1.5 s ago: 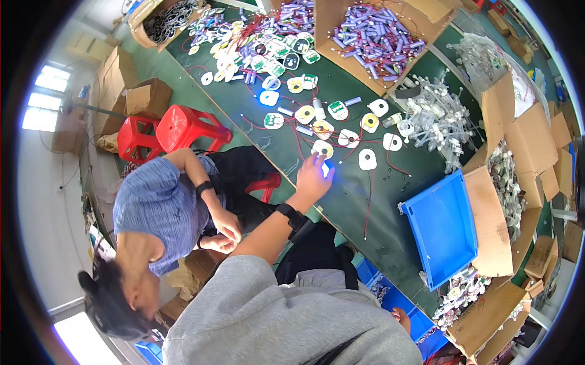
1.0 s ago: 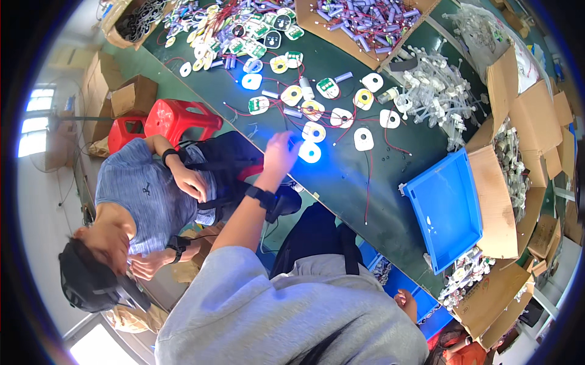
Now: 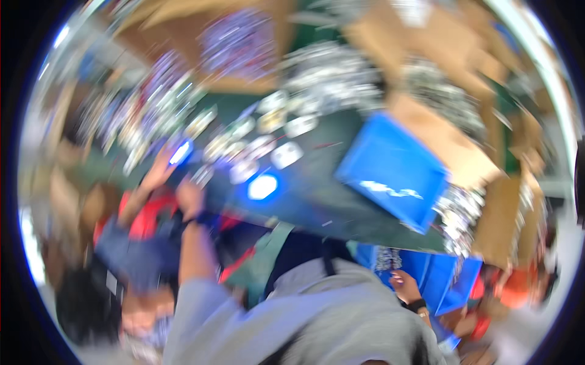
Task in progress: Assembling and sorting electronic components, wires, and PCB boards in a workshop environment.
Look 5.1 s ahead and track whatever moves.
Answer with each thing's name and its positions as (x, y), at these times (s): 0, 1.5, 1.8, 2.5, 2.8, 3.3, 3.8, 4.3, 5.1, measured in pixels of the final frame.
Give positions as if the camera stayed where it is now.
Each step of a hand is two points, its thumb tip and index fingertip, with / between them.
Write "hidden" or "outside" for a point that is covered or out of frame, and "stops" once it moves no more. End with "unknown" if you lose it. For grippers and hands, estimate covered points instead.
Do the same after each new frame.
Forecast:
white circuit board panel with wired LED ring and battery: (202, 175) (126, 145) (102, 136) (297, 198) (386, 224) (453, 242) (457, 219) (429, 211) (405, 206)
black-faced circuit board panel with wired LED ring and battery: hidden hidden hidden hidden hidden (468, 329) (468, 329) (481, 304) (476, 299)
left hand: (194, 182)/(189, 179) (130, 145)/(116, 139) (102, 136)/(95, 122) (280, 197)/(278, 143) (381, 226)/(378, 178) (455, 224)/(451, 214) (458, 209)/(457, 176) (423, 198)/(425, 161) (391, 191)/(398, 156)
right hand: (388, 279)/(390, 272) (380, 269)/(380, 267) (386, 266)/(386, 261) (405, 266)/(409, 249) (429, 260)/(433, 247) (426, 257)/(430, 245) (474, 307)/(478, 306) (493, 309)/(494, 310) (498, 312)/(499, 306)

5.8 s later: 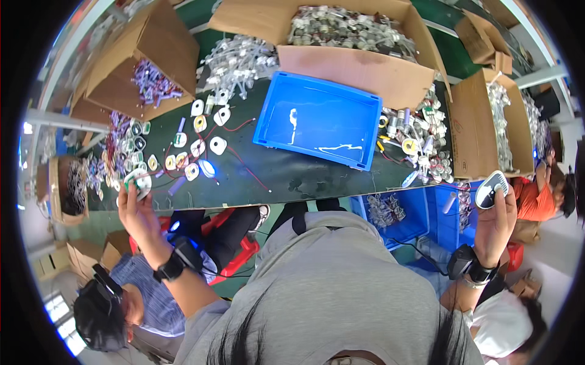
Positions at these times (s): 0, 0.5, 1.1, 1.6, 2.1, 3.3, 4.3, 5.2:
white circuit board panel with wired LED ring and battery: (138, 183) (157, 186) (185, 198) stops
black-faced circuit board panel with wired LED ring and battery: (492, 190) (469, 135) (402, 141) (268, 178) (226, 224) (193, 257) (198, 234) (324, 225)
small motor pump with clear tube: hidden hidden hidden hidden hidden hidden (382, 15) (345, 218)
left hand: (130, 190)/(126, 181) (151, 185)/(151, 185) (212, 168)/(209, 159) (301, 200)/(280, 147) (215, 235)/(222, 203) (176, 252)/(182, 241) (187, 227)/(187, 217) (323, 285)/(338, 249)
right hand: (499, 189)/(494, 174) (473, 132)/(466, 124) (405, 139)/(407, 129) (317, 224)/(325, 191) (424, 140)/(423, 134) (382, 30)/(374, 22) (399, 29)/(398, 19) (395, 265)/(393, 239)

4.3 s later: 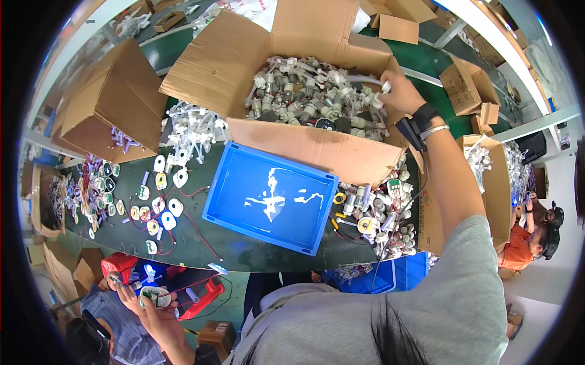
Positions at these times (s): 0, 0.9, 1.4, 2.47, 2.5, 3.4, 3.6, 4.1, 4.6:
black-faced circuit board panel with wired LED ring and battery: (155, 297) outside outside outside (171, 364) outside outside outside outside
small motor pump with clear tube: (364, 80) (242, 356) outside outside outside outside outside hidden hidden
left hand: (143, 298)/(144, 286) outside outside outside outside/(175, 359) outside outside outside outside
right hand: (381, 99)/(383, 85) outside outside/(209, 358) outside outside outside outside outside outside

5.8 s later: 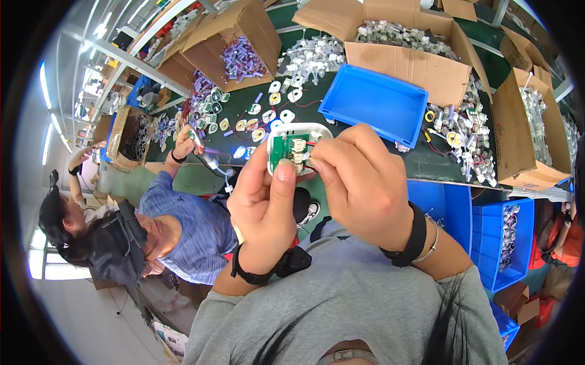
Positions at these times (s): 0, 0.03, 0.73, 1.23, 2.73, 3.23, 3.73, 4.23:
black-faced circuit board panel with wired LED ring and battery: (298, 149) (298, 150) (297, 155) (283, 129) (236, 116) (238, 130) (202, 166) (297, 148)
small motor pump with clear tube: hidden hidden hidden (327, 164) (298, 148) (342, 133) (276, 215) (378, 126)
left hand: (281, 166)/(276, 133) (281, 167)/(274, 133) (287, 173)/(282, 134) (257, 132)/(271, 124) (211, 125)/(227, 108) (215, 134)/(227, 116) (342, 120)/(342, 118) (280, 145)/(292, 137)
right hand: (323, 160)/(321, 153) (322, 160)/(321, 153) (318, 166)/(313, 156) (353, 159)/(355, 149) (325, 167)/(324, 159) (399, 143)/(402, 128) (374, 278)/(360, 248) (411, 87)/(409, 65)

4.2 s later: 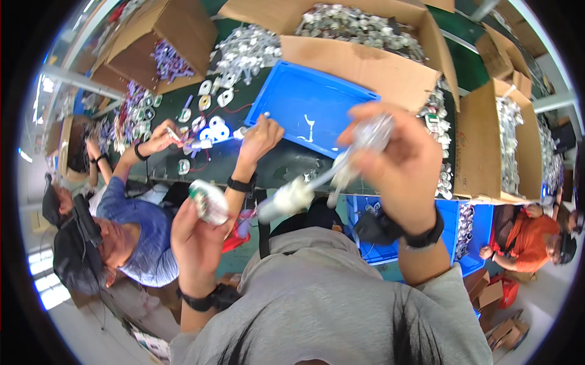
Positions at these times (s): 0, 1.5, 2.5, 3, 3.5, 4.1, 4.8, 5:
black-faced circuit board panel with wired LED ring and battery: (209, 202) (263, 161) (264, 158) (262, 160) (254, 164) (226, 173) (233, 218) (236, 224)
small motor pump with clear tube: (294, 196) (314, 133) (314, 134) (313, 135) (311, 154) (299, 182) (284, 238) (271, 257)
left hand: (189, 203)/(203, 186) (247, 160)/(259, 158) (249, 157)/(261, 156) (249, 158)/(260, 157) (242, 162)/(251, 161) (208, 173)/(222, 168) (214, 221)/(228, 210) (218, 231)/(227, 220)
right hand: (343, 160)/(351, 116) (343, 106)/(345, 95) (345, 107)/(345, 99) (346, 115)/(348, 100) (357, 138)/(361, 118) (357, 175)/(364, 154) (335, 199)/(340, 181) (272, 242)/(270, 231)

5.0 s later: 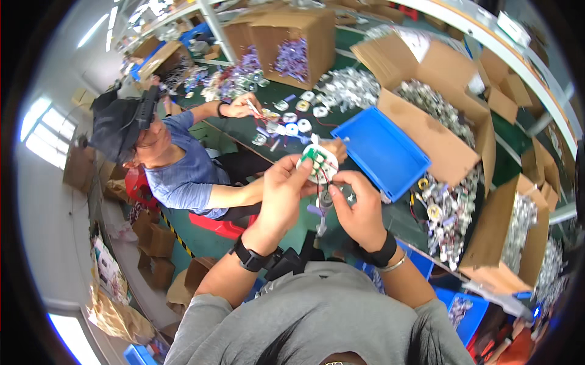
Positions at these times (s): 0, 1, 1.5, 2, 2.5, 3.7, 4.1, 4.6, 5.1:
black-faced circuit board panel with wired LED ring and battery: (319, 164) (296, 201) (270, 219) (277, 229) (285, 232) (211, 222) (192, 208) (174, 195) (180, 195)
small motor pump with clear tube: (326, 201) (317, 231) (308, 225) (298, 217) (302, 220) (316, 233) (336, 228) (342, 237) (334, 241)
left hand: (306, 160)/(313, 160) (302, 198)/(312, 188) (269, 210)/(290, 204) (276, 227)/(294, 222) (289, 230)/(302, 224) (197, 211)/(214, 212) (180, 204)/(192, 196) (161, 194)/(173, 188) (164, 194)/(178, 182)
right hand: (333, 190)/(338, 180) (303, 208)/(308, 209) (283, 226)/(280, 224) (287, 243)/(282, 237) (296, 245)/(294, 243) (326, 227)/(327, 223) (346, 224)/(348, 221) (346, 223)/(348, 221) (342, 227)/(345, 225)

